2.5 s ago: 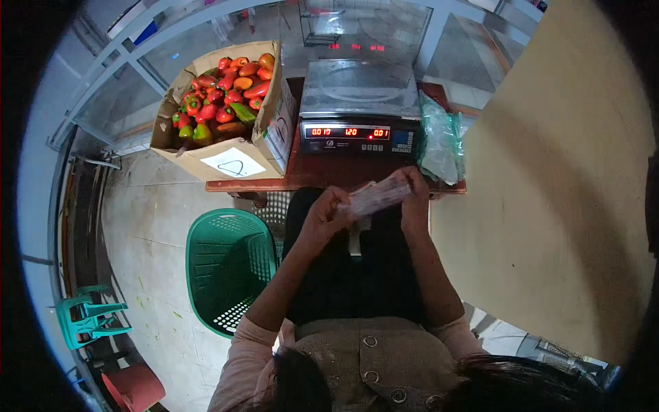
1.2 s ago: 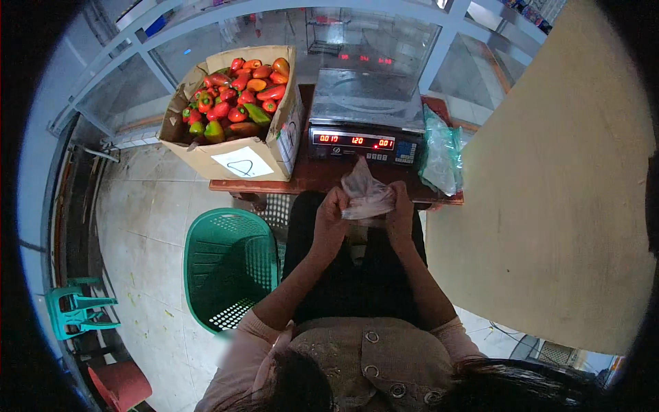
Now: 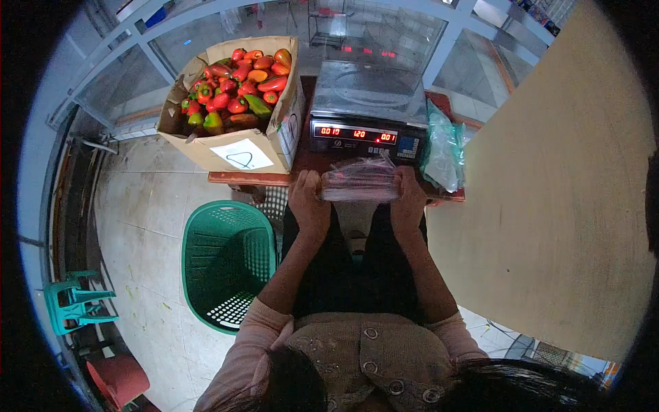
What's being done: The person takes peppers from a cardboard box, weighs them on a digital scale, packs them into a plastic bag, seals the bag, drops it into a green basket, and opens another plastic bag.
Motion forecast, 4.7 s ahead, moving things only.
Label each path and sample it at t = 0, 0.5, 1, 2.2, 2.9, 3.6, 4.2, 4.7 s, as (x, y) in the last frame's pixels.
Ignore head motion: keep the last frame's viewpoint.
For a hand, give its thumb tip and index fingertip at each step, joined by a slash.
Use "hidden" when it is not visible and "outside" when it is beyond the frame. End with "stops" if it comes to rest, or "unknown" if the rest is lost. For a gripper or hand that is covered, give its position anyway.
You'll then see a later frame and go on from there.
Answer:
clear plastic bag: (359, 180) (362, 178) (362, 184) (346, 206) stops
left hand: (327, 182)/(320, 184) (333, 186)/(330, 183) (335, 186)/(337, 181) (313, 198)/(315, 194) (312, 197)/(313, 195) (311, 196)/(313, 193) (317, 199)/(317, 194) (320, 198)/(320, 193)
right hand: (394, 183)/(396, 172) (402, 182)/(402, 175) (395, 183)/(398, 174) outside (402, 305)/(370, 298) (430, 391)/(352, 400) (425, 312)/(348, 285) (362, 288)/(328, 260)

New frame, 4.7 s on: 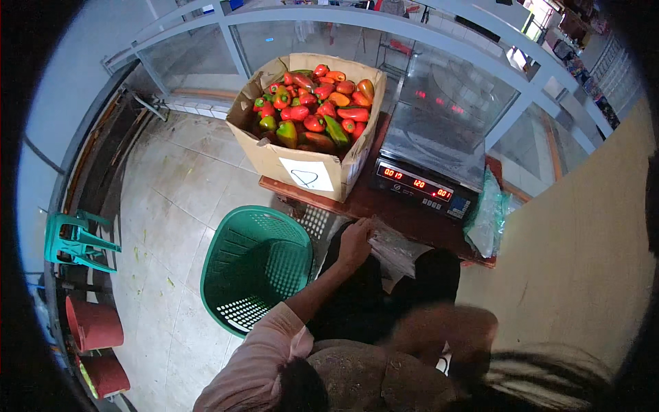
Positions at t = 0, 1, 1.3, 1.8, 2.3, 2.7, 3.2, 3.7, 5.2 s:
long green pepper: (336, 131) (336, 131) (342, 113) (352, 88) (365, 99) (397, 62) (446, 144) hidden (443, 152)
brownish orange pepper: (366, 90) (366, 90) (366, 90) (374, 82) (382, 75) (389, 69) hidden hidden (444, 138)
small red pepper: (326, 109) (326, 109) (326, 109) (326, 109) (326, 109) (326, 109) (326, 109) (326, 109) (326, 90)
left hand: (371, 233)/(372, 228) (373, 226)/(375, 217) (371, 227)/(374, 218) (370, 230)/(373, 220) (370, 232)/(374, 222) (369, 231)/(372, 223) (367, 229)/(373, 221) (374, 229)/(377, 218) (376, 229)/(380, 214)
right hand: (409, 333)/(386, 301) (376, 136)/(376, 128) (341, 127)/(345, 116) (350, 101)/(356, 90) (369, 92)/(369, 88) (393, 78)/(398, 71) (443, 148)/(453, 135) (384, 92)/(383, 85) (333, 101)/(334, 90)

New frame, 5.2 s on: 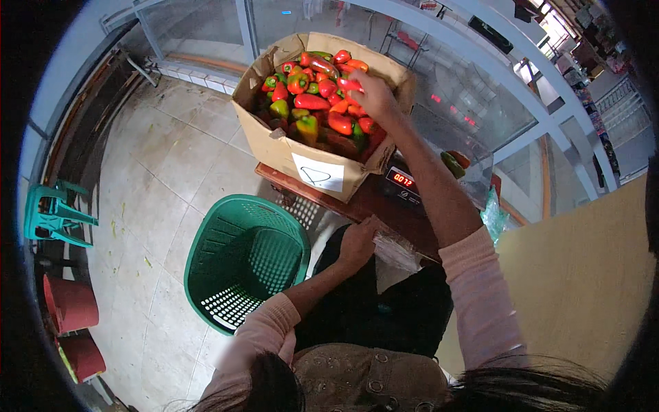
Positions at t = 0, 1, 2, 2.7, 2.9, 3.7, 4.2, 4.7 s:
tapered red pepper: (311, 102) (372, 69) (468, 165) stops
small red pepper: (350, 85) (382, 77) (481, 156) (477, 162) stops
plump red pepper: (341, 123) (341, 123) (341, 123) (341, 123) (341, 123) (338, 117) (340, 90) (467, 131)
right hand: (350, 96)/(352, 84) (356, 85)/(369, 63) (464, 158)/(475, 154) (478, 147)/(480, 145) (463, 106)/(463, 106) (342, 131)/(336, 110) (345, 100)/(350, 85) (463, 131)/(463, 121)

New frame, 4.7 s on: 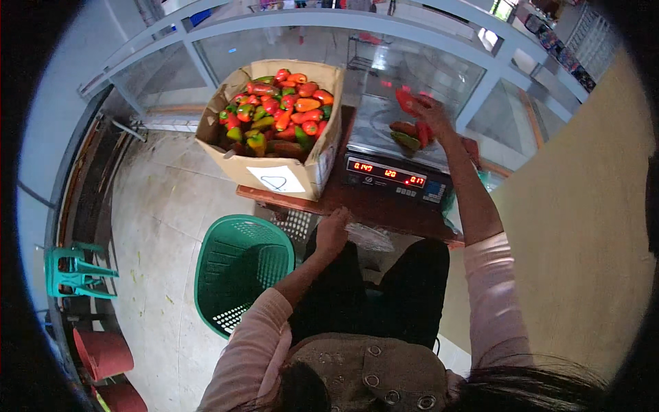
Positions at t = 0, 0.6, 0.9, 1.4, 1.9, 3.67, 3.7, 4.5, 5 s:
tapered red pepper: (422, 134) (422, 134) (422, 134) (422, 134) hidden (427, 141) (427, 141) (439, 157) (438, 154)
plump red pepper: (407, 101) (409, 109) (405, 117) stops
right hand: (404, 103)/(406, 93) (405, 114)/(413, 104) (398, 123)/(409, 110) (443, 130)/(442, 117) (421, 122)/(421, 109) (425, 130)/(432, 121) (427, 132)/(433, 125) (446, 151)/(450, 145) (445, 151)/(448, 143)

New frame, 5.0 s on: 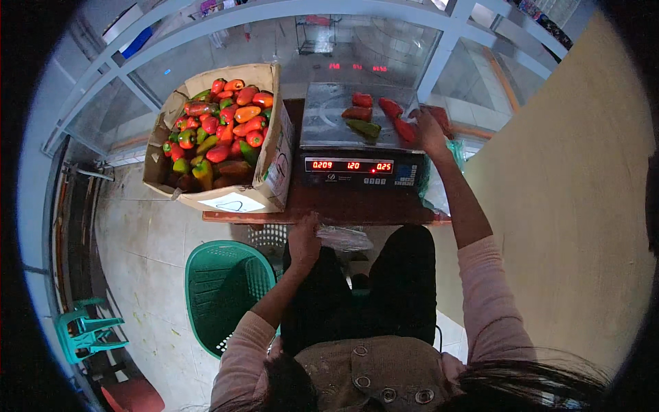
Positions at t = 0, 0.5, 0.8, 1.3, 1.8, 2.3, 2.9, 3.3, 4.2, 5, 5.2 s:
tapered red pepper: (406, 131) (409, 96) (382, 105) (391, 216) (339, 260) (337, 255) (344, 244) (351, 242) (362, 218) (348, 234) (344, 238)
small red pepper: (390, 108) (390, 108) (388, 141) (379, 213) hidden hidden hidden hidden hidden hidden hidden
left hand: (313, 231)/(316, 219) (314, 232)/(317, 216) (316, 231)/(317, 220) (315, 227)/(314, 218) (318, 242)/(314, 236) (318, 242)/(314, 232) (331, 242)/(329, 237) (344, 240)/(343, 234) (343, 247)/(342, 240) (330, 241)/(330, 235) (310, 236)/(310, 228)
right hand: (413, 127)/(415, 118) (402, 103)/(411, 96) (386, 107)/(387, 96) (385, 227)/(385, 201) (339, 271)/(333, 249) (338, 266)/(333, 245) (341, 254)/(339, 236) (350, 249)/(351, 236) (362, 228)/(357, 223) (350, 251)/(347, 242) (352, 217)/(349, 205)

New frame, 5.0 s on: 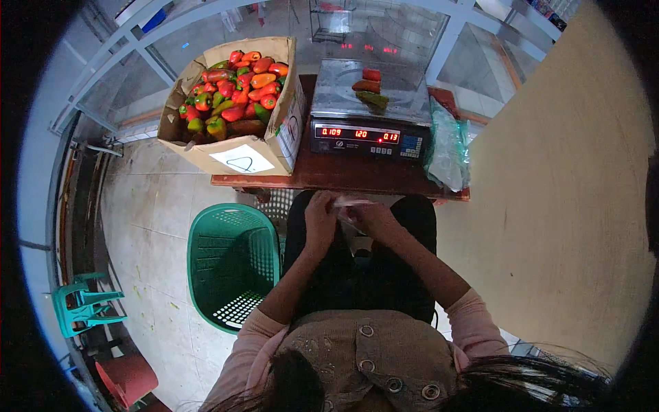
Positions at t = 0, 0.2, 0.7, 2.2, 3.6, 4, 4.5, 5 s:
clear plastic bag: (349, 210) (339, 204) (335, 217) (346, 215) (334, 207) (339, 208) (343, 208) (356, 222)
long green pepper: (372, 99) (372, 99) (361, 95) (384, 127) hidden (336, 201) (339, 203) hidden
tapered red pepper: (352, 200) (348, 204) (336, 216) (345, 216) hidden (351, 207) (353, 208) hidden
plump red pepper: (372, 75) (372, 75) (372, 75) (372, 75) (372, 75) (368, 74) (385, 89) (357, 206)
left hand: (334, 204)/(334, 198) (314, 199)/(315, 192) (325, 200)/(325, 200) (334, 189)/(330, 195) (322, 187)/(321, 194) (324, 187)/(325, 196) (327, 188)/(327, 198) (350, 199)/(345, 206)
right hand: (353, 217)/(351, 208) (356, 180)/(353, 168) (367, 94)/(363, 80) (385, 123)/(380, 112) (341, 186)/(337, 181) (368, 86)/(364, 71) (379, 96)/(378, 90) (361, 225)/(353, 212)

